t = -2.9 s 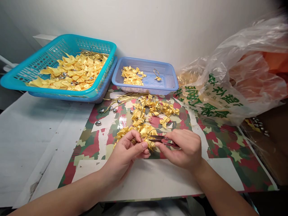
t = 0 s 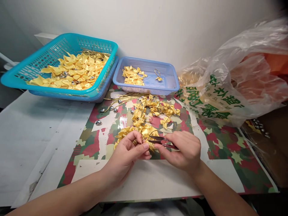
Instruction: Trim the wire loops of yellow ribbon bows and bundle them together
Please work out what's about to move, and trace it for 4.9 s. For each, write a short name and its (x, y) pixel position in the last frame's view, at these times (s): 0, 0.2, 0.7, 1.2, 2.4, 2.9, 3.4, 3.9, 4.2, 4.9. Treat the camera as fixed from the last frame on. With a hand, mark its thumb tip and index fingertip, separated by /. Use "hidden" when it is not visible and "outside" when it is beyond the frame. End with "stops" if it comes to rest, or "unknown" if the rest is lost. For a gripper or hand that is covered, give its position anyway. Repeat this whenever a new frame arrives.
bundle of yellow ribbon bows with gold loops: (145, 137) (146, 137) (145, 138) (145, 137) (146, 138) (148, 140) (155, 149) (132, 115) hidden (114, 59)
small thread snips: (162, 142) (162, 141) (162, 143) (161, 143) (180, 125) (198, 125) (177, 130) (183, 113) (252, 65) hidden
left hand: (154, 144)/(140, 144) (154, 143)/(140, 144) (154, 144)/(140, 144) (154, 144)/(140, 144) (153, 144)/(140, 143) (150, 148)/(149, 140) (159, 150)/(153, 135) (109, 110)/(100, 99) unknown
right hand: (156, 143)/(164, 144) (155, 144)/(163, 143) (156, 145)/(165, 147) (156, 145)/(166, 149) (166, 132)/(182, 138) (169, 135)/(186, 139) (161, 141)/(168, 137) (174, 120)/(183, 122) (226, 79)/(228, 90) unknown

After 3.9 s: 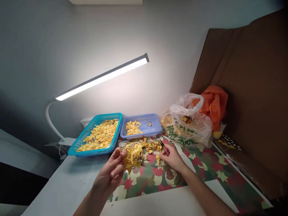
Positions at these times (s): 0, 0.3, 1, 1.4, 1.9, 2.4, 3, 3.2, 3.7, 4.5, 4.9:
bundle of yellow ribbon bows with gold loops: (132, 156) (126, 133) (124, 138) (131, 142) (131, 143) (132, 142) (133, 142) (133, 141) (133, 142) (135, 143) (135, 142)
small thread snips: (164, 148) (167, 127) (157, 122) (152, 123) (153, 140) (153, 140) (152, 140) (153, 138) (154, 141) (157, 128) (155, 127)
left hand: (123, 156)/(120, 152) (121, 138)/(118, 132) (142, 149)/(138, 133) (143, 142)/(139, 132) (143, 141)/(139, 135) (145, 144)/(143, 135) (145, 144)/(143, 136) (144, 142)/(142, 136) (141, 140)/(139, 134) (143, 140)/(141, 136) (145, 143)/(144, 140)
right hand: (160, 154)/(166, 154) (158, 136)/(167, 135) (147, 133)/(157, 132) (145, 132)/(153, 134) (147, 146)/(158, 145) (148, 143)/(158, 147) (148, 141)/(158, 147) (148, 141)/(158, 145) (149, 144)/(157, 144) (142, 142)/(157, 135) (142, 137)/(155, 134)

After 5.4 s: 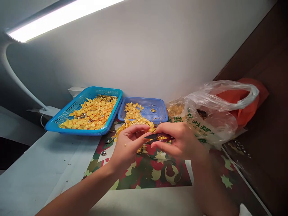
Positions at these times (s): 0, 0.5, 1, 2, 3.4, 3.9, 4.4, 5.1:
bundle of yellow ribbon bows with gold loops: (137, 130) (137, 129) (138, 131) (138, 130) (150, 139) (153, 144) (148, 158) (88, 190)
small thread snips: (160, 137) (163, 133) (161, 132) (160, 135) (163, 127) (161, 134) (160, 169) (176, 155)
left hand: (152, 133)/(149, 128) (151, 131)/(148, 127) (150, 131)/(148, 126) (149, 131)/(148, 126) (161, 145)/(153, 125) (163, 157)/(157, 130) (153, 159)/(156, 132) (82, 195)/(105, 164)
right hand: (153, 144)/(160, 141) (156, 138)/(166, 138) (155, 136)/(164, 134) (155, 139)/(168, 139) (157, 136)/(156, 136) (156, 145)/(157, 143) (153, 169)/(154, 178) (178, 159)/(175, 153)

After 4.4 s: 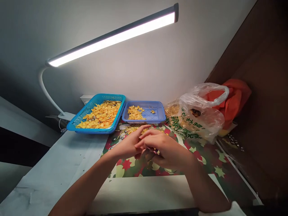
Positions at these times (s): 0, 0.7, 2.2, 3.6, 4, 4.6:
bundle of yellow ribbon bows with gold loops: (146, 147) (101, 174) (138, 178) outside outside outside
small thread snips: (153, 151) (174, 152) (170, 148) (177, 186) stops
left hand: (150, 149)/(153, 128) (98, 176)/(113, 156) (139, 178)/(136, 160) outside outside outside
right hand: (150, 153)/(150, 158) (175, 153)/(173, 148) (171, 148)/(170, 142) outside outside outside

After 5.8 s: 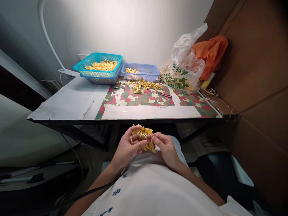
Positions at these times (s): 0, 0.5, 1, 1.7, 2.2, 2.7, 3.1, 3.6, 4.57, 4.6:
right hand: (152, 136)/(147, 140) (147, 143)/(146, 137) (151, 140)/(149, 136) (148, 141)/(150, 138) (149, 142)/(151, 138) (151, 139)/(153, 138) (149, 142)/(153, 136) (151, 142)/(155, 139) (152, 143)/(151, 139) (151, 143)/(151, 139)

